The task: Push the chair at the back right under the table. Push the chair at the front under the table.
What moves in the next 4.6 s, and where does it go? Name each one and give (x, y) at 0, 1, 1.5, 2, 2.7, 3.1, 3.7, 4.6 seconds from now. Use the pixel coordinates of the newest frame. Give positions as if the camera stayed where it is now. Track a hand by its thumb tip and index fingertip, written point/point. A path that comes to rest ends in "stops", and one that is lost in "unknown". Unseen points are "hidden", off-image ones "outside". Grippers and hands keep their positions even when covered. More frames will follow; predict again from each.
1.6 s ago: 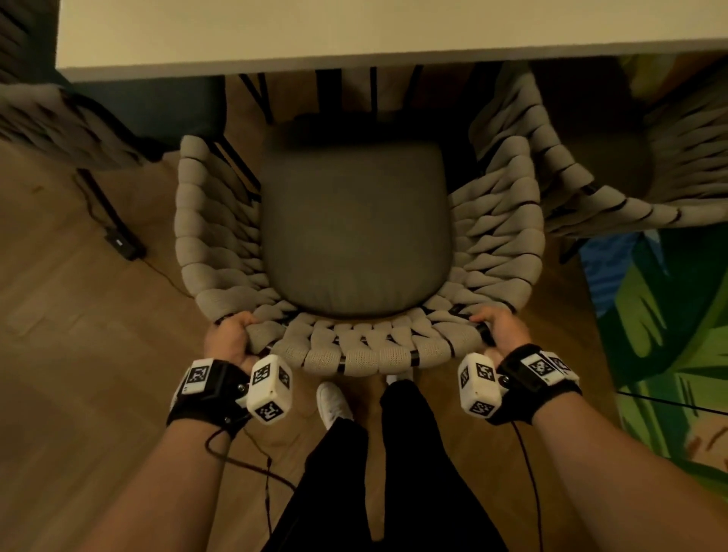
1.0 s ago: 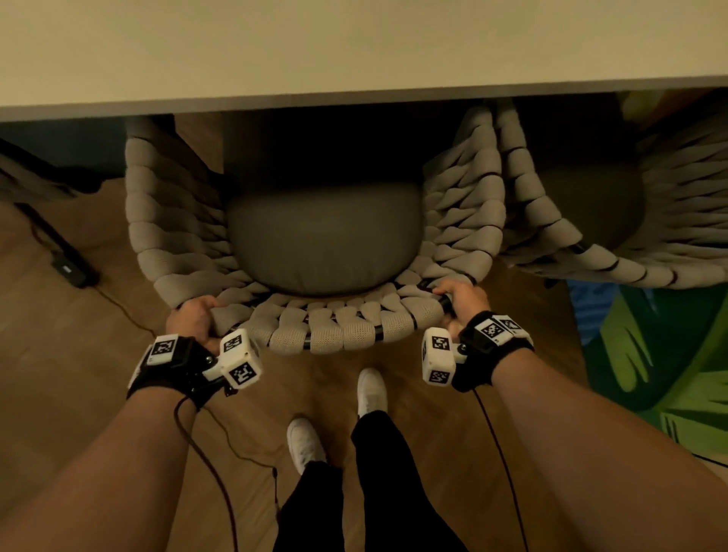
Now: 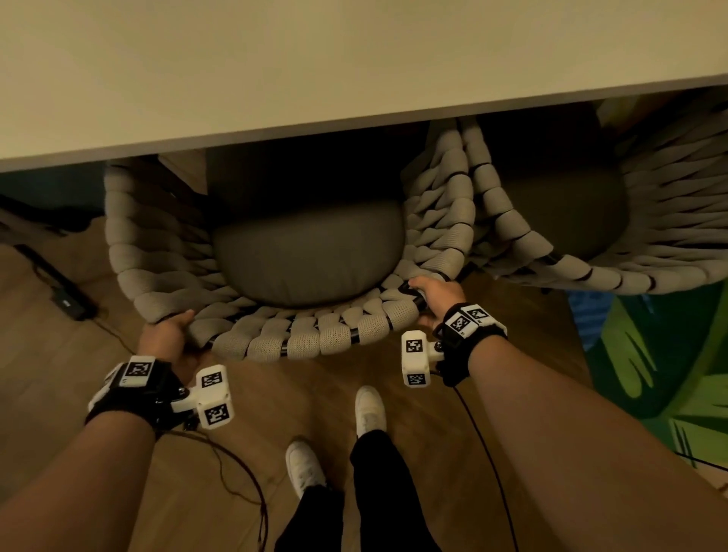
woven chair with gray seat: (305, 248) outside stops
woven chair with green seat: (48, 199) (48, 199) (48, 199) (48, 199) (48, 199) (48, 199) (1, 126) outside
left hand: (193, 309)/(191, 310) outside unknown
right hand: (407, 284)/(417, 285) (179, 376)/(181, 377) unknown

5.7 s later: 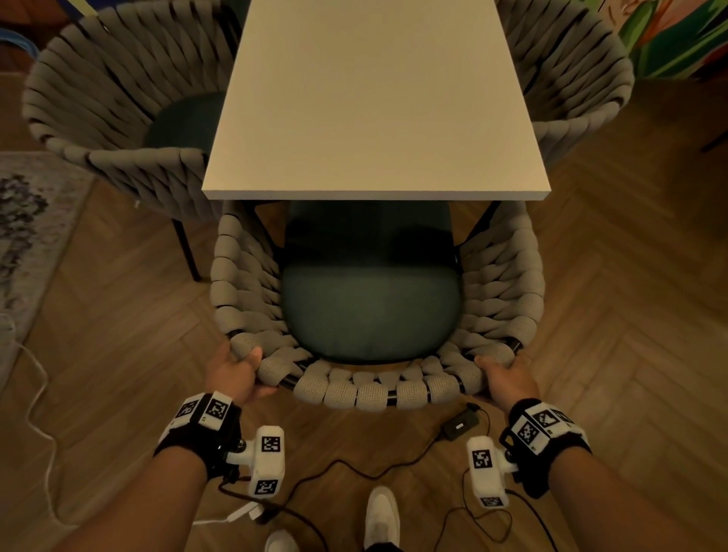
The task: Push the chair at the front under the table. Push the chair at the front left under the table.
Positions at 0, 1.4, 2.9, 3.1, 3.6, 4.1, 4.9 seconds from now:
woven chair with green seat: (371, 296) (260, 235) stops
woven chair with green seat: (159, 123) (159, 123) (159, 123) (159, 123) (174, 109) (189, 90) (225, 104)

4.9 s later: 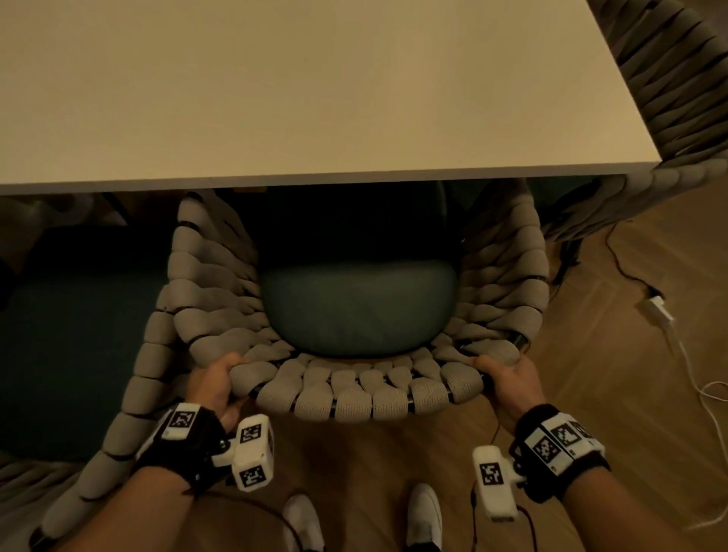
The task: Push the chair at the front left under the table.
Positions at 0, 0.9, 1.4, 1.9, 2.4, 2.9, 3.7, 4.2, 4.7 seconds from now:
woven chair with green seat: (74, 353) (74, 353) (74, 353) (74, 353) (53, 370) (79, 364) (36, 316) (44, 301) (4, 304)
left hand: (249, 359)/(249, 349) outside unknown
right hand: (469, 363)/(476, 351) (547, 473)/(544, 449) unknown

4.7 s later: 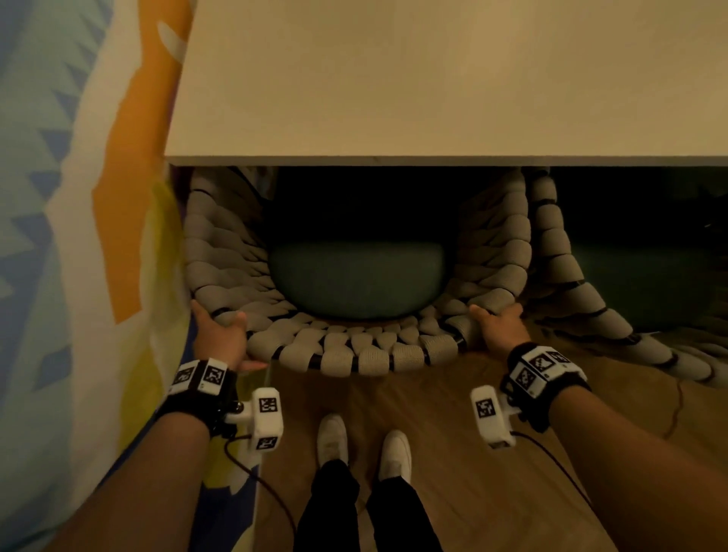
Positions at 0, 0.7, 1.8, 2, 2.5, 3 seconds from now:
woven chair with green seat: (643, 273) (643, 273) (672, 273) (683, 274) (703, 282) outside
woven chair with green seat: (357, 269) (362, 268) (464, 278) stops
left hand: (243, 318)/(193, 299) (253, 323)/(203, 300) (663, 350)/(617, 318) (658, 350)/(614, 318) (648, 347)/(606, 314) (644, 367)/(620, 332)
right hand: (468, 304)/(498, 302) (473, 309)/(500, 305) outside outside outside outside

